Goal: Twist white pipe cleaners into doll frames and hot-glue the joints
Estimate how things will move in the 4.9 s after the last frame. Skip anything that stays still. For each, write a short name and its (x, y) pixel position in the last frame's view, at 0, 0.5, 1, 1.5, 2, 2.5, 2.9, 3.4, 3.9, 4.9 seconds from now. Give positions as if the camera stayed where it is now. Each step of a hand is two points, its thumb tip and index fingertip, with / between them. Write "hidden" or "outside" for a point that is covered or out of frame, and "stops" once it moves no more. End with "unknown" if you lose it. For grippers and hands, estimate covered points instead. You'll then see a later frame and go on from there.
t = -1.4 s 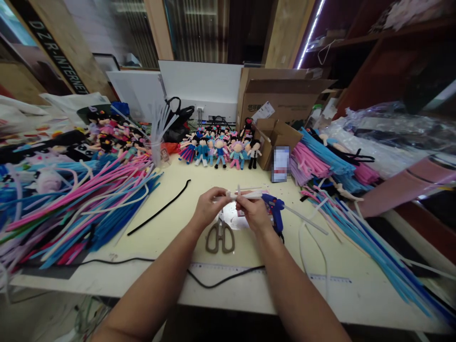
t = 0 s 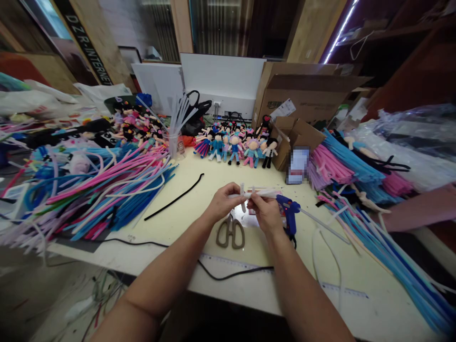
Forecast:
left hand: (247, 198)/(241, 196) (246, 199)/(246, 197) (247, 199)/(247, 198) (243, 193)/(246, 203) (247, 197)/(248, 197) (249, 200)/(246, 197) (247, 199)/(247, 199) (231, 180)/(238, 196) (247, 203)/(247, 202) (250, 199)/(251, 202)

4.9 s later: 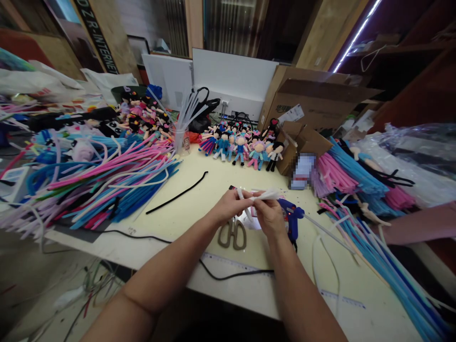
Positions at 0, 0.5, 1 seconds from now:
white pipe cleaner doll frame: (255, 199) (248, 196) (245, 191)
left hand: (257, 201)/(257, 204) (251, 198)/(253, 199) (246, 195)/(248, 195)
right hand: (255, 199)/(256, 196) (250, 200)/(252, 188) (290, 227)/(297, 237)

